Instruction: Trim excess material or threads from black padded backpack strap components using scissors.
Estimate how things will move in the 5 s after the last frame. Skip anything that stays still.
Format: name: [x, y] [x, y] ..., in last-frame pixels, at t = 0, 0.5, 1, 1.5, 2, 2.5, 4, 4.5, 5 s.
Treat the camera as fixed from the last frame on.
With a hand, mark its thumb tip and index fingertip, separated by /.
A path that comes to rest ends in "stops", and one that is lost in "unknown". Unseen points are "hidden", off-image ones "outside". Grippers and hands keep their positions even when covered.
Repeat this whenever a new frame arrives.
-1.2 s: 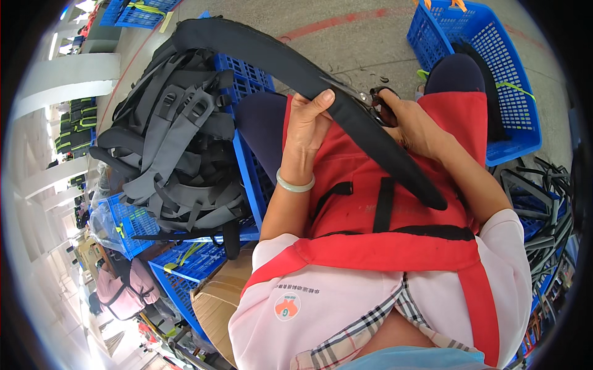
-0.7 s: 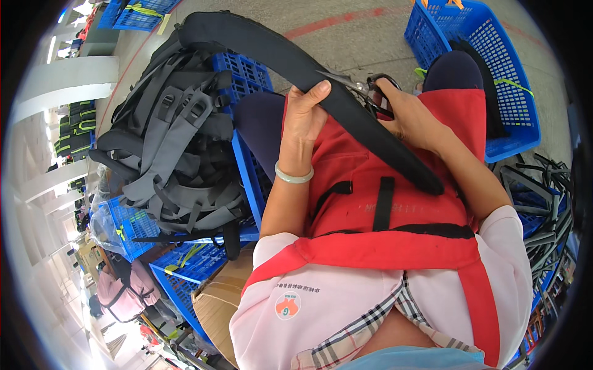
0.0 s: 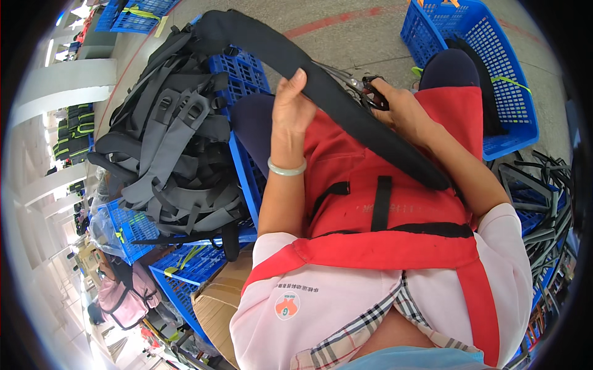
black-handled metal scissors: [358, 87] [356, 84] [357, 82] [377, 72] [377, 75] [500, 85] [396, 31] [353, 60] [380, 97]
black padded backpack strap: [315, 81] [321, 82] [325, 84] [325, 91] [352, 69] [494, 69] hidden hidden hidden
black padded backpack strap: hidden hidden hidden hidden hidden hidden [157, 41] [251, 58] [275, 85]
left hand: [312, 75]/[311, 65] [314, 74]/[311, 66] [318, 73]/[316, 65] [307, 72]/[306, 63] [362, 70]/[362, 61] [388, 78]/[391, 72] [175, 36]/[175, 41] [338, 104]/[318, 79] [275, 81]/[270, 72]
right hand: [368, 112]/[372, 94] [364, 108]/[364, 83] [361, 104]/[365, 87] [373, 92]/[378, 97] [374, 103]/[381, 89] [496, 70]/[498, 75] [393, 46]/[397, 44] [338, 84]/[346, 76] [371, 121]/[378, 112]

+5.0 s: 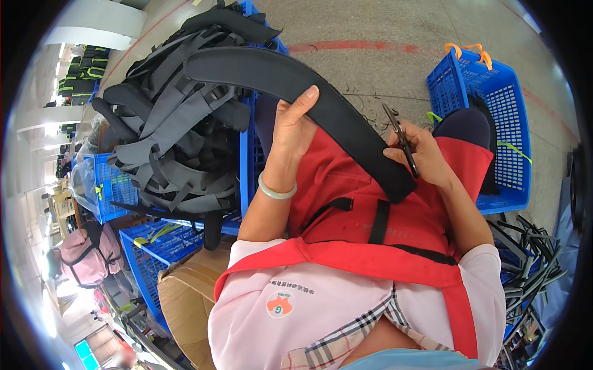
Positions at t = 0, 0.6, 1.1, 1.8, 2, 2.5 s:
black-handled metal scissors: [400, 135] [383, 116] [376, 121] [377, 121] [378, 116] [381, 116]
black padded backpack strap: [310, 94] [310, 81] [315, 82] stops
left hand: [314, 91]/[312, 80] [328, 92]/[328, 83] [342, 105]/[342, 92] [331, 94]/[326, 85] [344, 101]/[339, 89] [344, 100]/[336, 83]
right hand: [385, 155]/[394, 148] [372, 157]/[383, 115] [365, 159]/[380, 119] [367, 153]/[380, 128] [369, 150]/[382, 123] [370, 149]/[383, 117]

